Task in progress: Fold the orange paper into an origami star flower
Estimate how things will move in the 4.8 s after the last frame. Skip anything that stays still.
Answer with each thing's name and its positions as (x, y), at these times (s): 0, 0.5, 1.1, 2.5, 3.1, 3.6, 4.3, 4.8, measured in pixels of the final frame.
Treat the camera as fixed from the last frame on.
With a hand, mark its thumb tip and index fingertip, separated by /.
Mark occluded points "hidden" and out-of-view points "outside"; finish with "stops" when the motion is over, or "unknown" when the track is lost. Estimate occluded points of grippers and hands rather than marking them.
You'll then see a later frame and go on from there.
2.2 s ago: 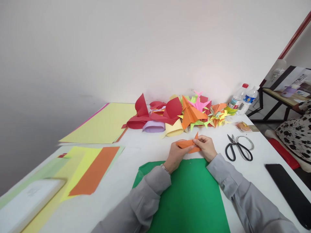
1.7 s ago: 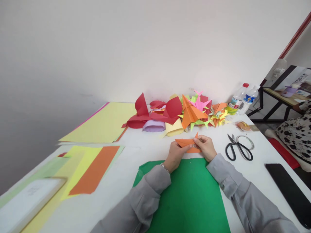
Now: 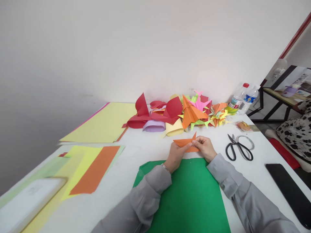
orange folded origami paper: (188, 143) (187, 143) (187, 143) (190, 144) (190, 144) (191, 144) (189, 155) (190, 150)
left hand: (193, 143)/(193, 140) (192, 143)/(193, 141) (193, 143)/(192, 141) (193, 144)/(194, 143) (194, 145)/(193, 142) (193, 144)/(192, 141) (186, 139)/(190, 147) (192, 146)/(192, 144)
right hand: (192, 141)/(194, 145) (192, 140)/(194, 144) (192, 142)/(194, 146) (193, 140)/(195, 147) (192, 141)/(194, 146) (192, 140)/(195, 147) (191, 148)/(197, 152) (201, 134)/(197, 138)

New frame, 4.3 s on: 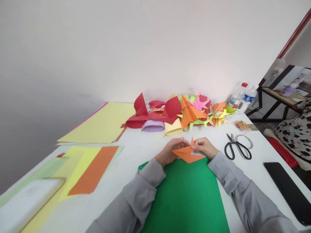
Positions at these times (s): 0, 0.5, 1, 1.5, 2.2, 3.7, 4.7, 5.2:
orange folded origami paper: (189, 154) (190, 149) (189, 146) (188, 146) (187, 143) (188, 144) (188, 144) (188, 136)
left hand: (185, 138)/(189, 146) (191, 145)/(191, 144) (194, 147)/(193, 147) (192, 145)/(191, 149) (192, 143)/(190, 147) (191, 144)/(189, 149) (192, 145)/(191, 147) (189, 140)/(190, 139)
right hand: (190, 148)/(196, 152) (200, 134)/(197, 137) (192, 143)/(193, 142) (192, 148)/(192, 145) (195, 141)/(191, 139) (191, 143)/(192, 146) (193, 143)/(192, 142) (195, 138)/(195, 136)

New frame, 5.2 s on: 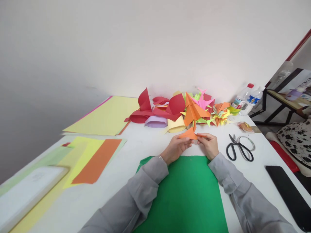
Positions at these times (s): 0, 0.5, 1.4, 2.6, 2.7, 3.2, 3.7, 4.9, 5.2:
orange folded origami paper: (190, 134) (187, 133) (193, 134) (193, 134) (192, 134) (192, 136) (190, 136) (195, 139) (197, 138)
left hand: (191, 138)/(192, 137) (191, 136)/(190, 138) (197, 142)/(194, 145) (199, 145)/(194, 146) (198, 143)/(194, 147) (197, 144)/(194, 148) (195, 143)/(193, 147) (199, 147)/(194, 151) (200, 146)/(197, 151)
right hand: (197, 137)/(197, 135) (196, 141)/(191, 139) (195, 138)/(195, 138) (195, 137)/(196, 140) (194, 138)/(195, 140) (195, 138)/(196, 142) (195, 138)/(196, 144) (195, 138)/(195, 150) (197, 135)/(199, 147)

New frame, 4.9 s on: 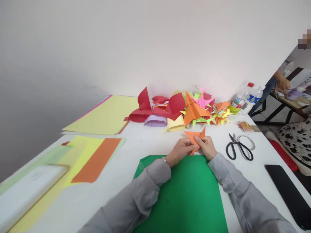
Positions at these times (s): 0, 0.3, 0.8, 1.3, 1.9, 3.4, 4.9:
orange folded origami paper: (195, 138) (197, 137) (196, 133) (196, 132) (195, 133) (196, 137) (193, 132)
left hand: (198, 146)/(194, 150) (199, 145)/(197, 150) (199, 143)/(196, 149) (199, 143)/(194, 149) (198, 141)/(194, 147) (200, 146)/(198, 150) (194, 140)/(190, 144)
right hand: (195, 137)/(195, 149) (197, 134)/(199, 146) stops

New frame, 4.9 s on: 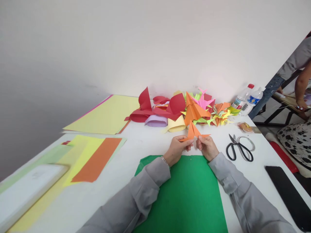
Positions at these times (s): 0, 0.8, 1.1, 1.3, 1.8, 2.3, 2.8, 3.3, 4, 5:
orange folded origami paper: (193, 133) (195, 131) (195, 133) (195, 133) (194, 132) (195, 134) (193, 134) (191, 133) (193, 132) (187, 135)
left hand: (194, 140)/(190, 144) (194, 139)/(194, 141) (195, 141)/(197, 143) (196, 142)/(197, 144) (193, 139)/(192, 141) (194, 141)/(192, 137) (194, 142)/(192, 139) (193, 140)/(191, 137) (192, 138)/(187, 137) (195, 139)/(195, 142)
right hand: (198, 136)/(200, 146) (200, 135)/(199, 140) (200, 136)/(200, 143) (200, 136)/(200, 144) (199, 136)/(201, 142) (195, 139)/(197, 141) (194, 139)/(196, 142) (195, 137)/(196, 141) (197, 136)/(201, 142) (197, 136)/(194, 142)

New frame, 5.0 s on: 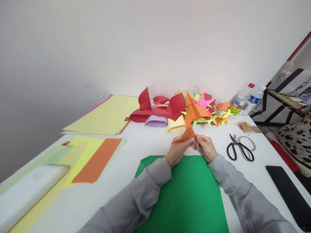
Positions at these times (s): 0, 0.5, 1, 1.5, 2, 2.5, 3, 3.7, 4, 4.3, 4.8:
orange folded origami paper: (188, 135) (185, 133) (184, 134) (185, 134) (187, 131) (188, 130) (190, 134) (188, 143) (189, 144) (189, 142) (194, 138)
left hand: (195, 139)/(196, 142) (193, 138)/(191, 138) (192, 138)/(191, 139) (194, 139)/(192, 140) (188, 133)/(188, 137) (188, 135)/(186, 130) (194, 139)/(193, 141) (190, 135)/(190, 139) (186, 132)/(187, 135) (187, 133)/(189, 137) (194, 140)/(191, 143)
right hand: (197, 136)/(195, 142) (199, 134)/(199, 136) (200, 134)/(198, 138) (200, 135)/(196, 135) (198, 135)/(197, 134) (197, 135)/(198, 136) (196, 137)/(197, 136) (194, 140)/(195, 142) stops

